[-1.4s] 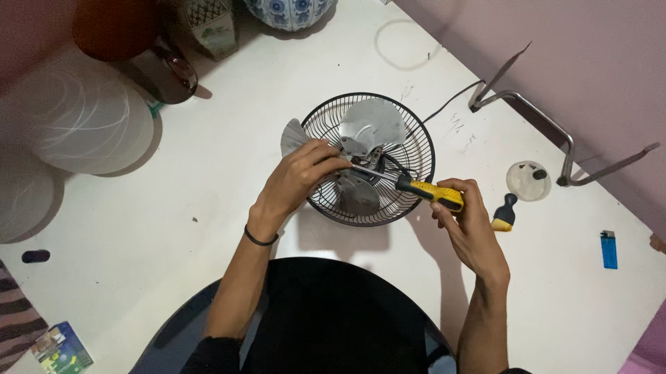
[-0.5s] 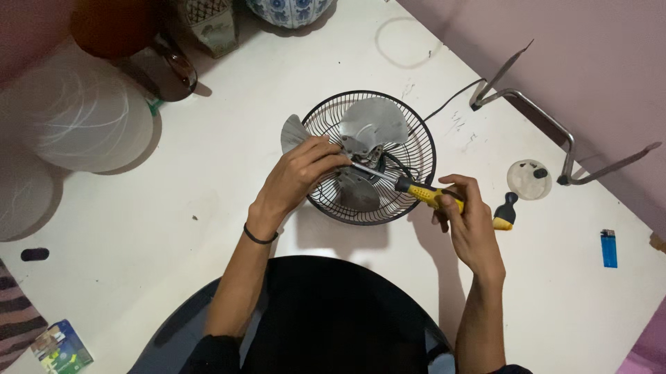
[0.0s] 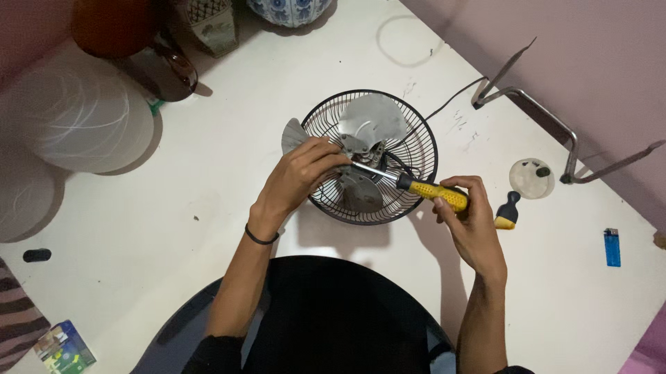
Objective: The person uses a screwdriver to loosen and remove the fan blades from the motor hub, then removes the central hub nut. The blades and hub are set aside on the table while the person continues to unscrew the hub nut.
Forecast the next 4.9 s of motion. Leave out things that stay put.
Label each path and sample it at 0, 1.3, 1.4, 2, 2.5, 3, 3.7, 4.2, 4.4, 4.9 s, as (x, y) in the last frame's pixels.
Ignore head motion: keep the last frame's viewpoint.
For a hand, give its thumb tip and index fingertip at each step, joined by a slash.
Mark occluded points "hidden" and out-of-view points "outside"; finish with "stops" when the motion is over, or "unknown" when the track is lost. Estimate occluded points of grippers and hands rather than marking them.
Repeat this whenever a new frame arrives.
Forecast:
yellow and black screwdriver: (418, 187) (442, 197) (455, 199) (450, 221) (443, 226) (449, 227) (466, 228) stops
grey metal three-blade fan propeller: (350, 155) (350, 158) (353, 158) (364, 163) (373, 164) (395, 165) (450, 174) (504, 155) (528, 136) (560, 105)
left hand: (340, 171)/(346, 158) (343, 175)/(347, 161) (345, 177)/(349, 162) (358, 178)/(366, 158) (369, 175)/(375, 160) (392, 181)/(404, 162) (450, 184)/(468, 170) (498, 176)/(519, 159) (521, 162)/(545, 142) (548, 130)/(567, 114)
right hand: (435, 198)/(442, 184) (452, 215)/(457, 200) (463, 218)/(468, 207) (457, 239)/(466, 234) (445, 242)/(456, 236) (458, 242)/(468, 233) (485, 218)/(489, 206) (529, 204)/(534, 193) (556, 183)/(558, 174) (594, 146)/(596, 141)

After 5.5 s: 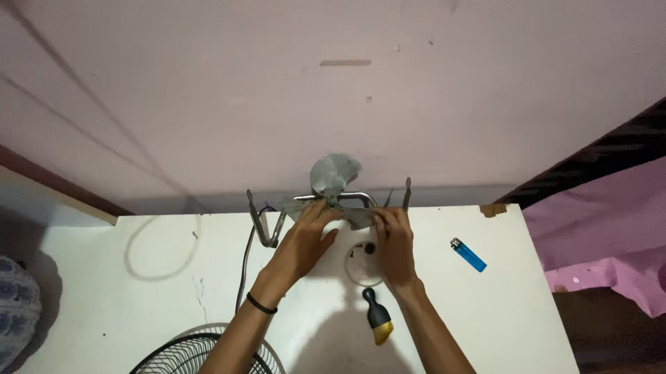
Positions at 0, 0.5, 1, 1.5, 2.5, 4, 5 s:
grey metal three-blade fan propeller: (330, 202) (330, 198) (331, 203) (338, 217) stops
left hand: (334, 235)/(339, 213) (337, 233)/(342, 211) (331, 241)/(334, 217) (375, 328)/(394, 324) outside outside outside
right hand: (376, 219)/(373, 210) (373, 219)/(373, 204) (375, 224)/(377, 213) (326, 290)/(329, 286) outside/(341, 351) outside/(166, 343) outside/(155, 357)

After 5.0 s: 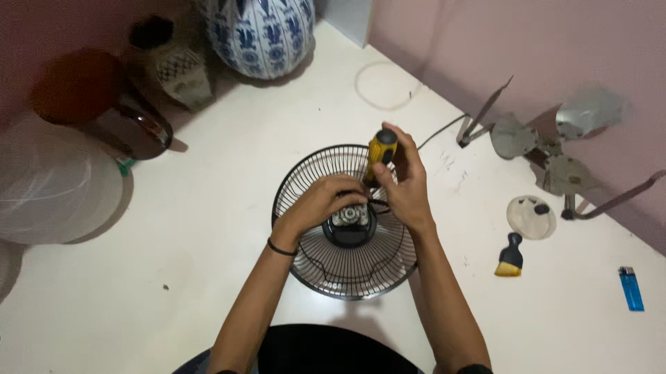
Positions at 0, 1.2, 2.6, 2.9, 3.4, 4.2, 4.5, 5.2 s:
yellow and black screwdriver: (378, 158) (364, 171) stops
right hand: (370, 165)/(385, 128) (356, 184)/(376, 147) (361, 175)/(371, 145) (361, 177)/(369, 146) (362, 179)/(368, 147) stops

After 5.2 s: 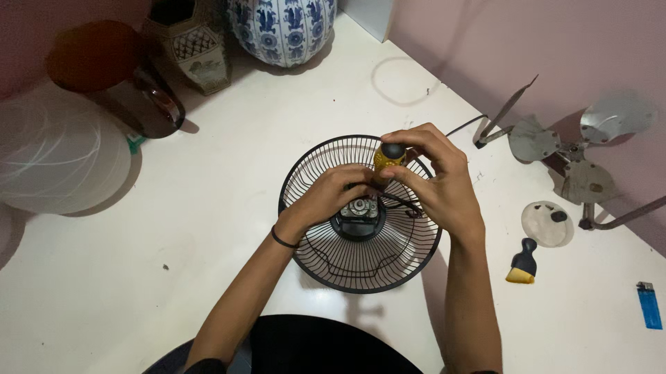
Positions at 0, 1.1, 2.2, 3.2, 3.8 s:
right hand: (381, 174)/(384, 141) (386, 176)/(382, 143) (382, 173)/(397, 133) (384, 173)/(387, 138) (380, 170)/(388, 138)

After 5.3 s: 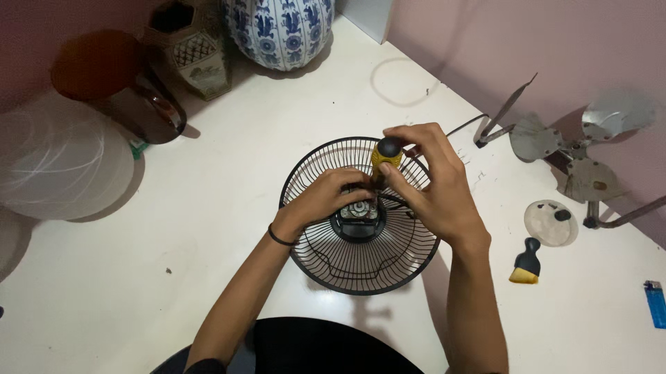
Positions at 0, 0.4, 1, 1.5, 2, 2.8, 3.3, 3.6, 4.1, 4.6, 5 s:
right hand: (381, 169)/(388, 132) (371, 174)/(386, 126) (368, 177)/(384, 129) (369, 179)/(382, 132) (370, 179)/(380, 139) (373, 178)/(377, 138) (369, 177)/(373, 139) stops

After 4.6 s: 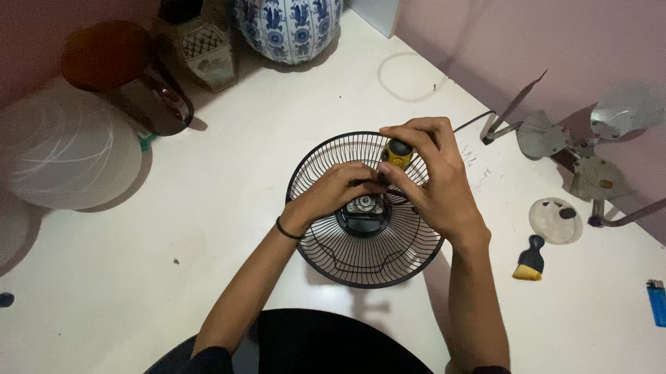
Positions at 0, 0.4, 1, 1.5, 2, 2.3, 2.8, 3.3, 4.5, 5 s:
right hand: (377, 171)/(384, 134) (378, 170)/(384, 132) (380, 170)/(387, 134) (381, 169)/(392, 136) (386, 168)/(390, 144) (382, 169)/(394, 143) (377, 179)/(385, 151) (391, 166)/(394, 142) (387, 169)/(388, 141) (386, 166)/(389, 140)

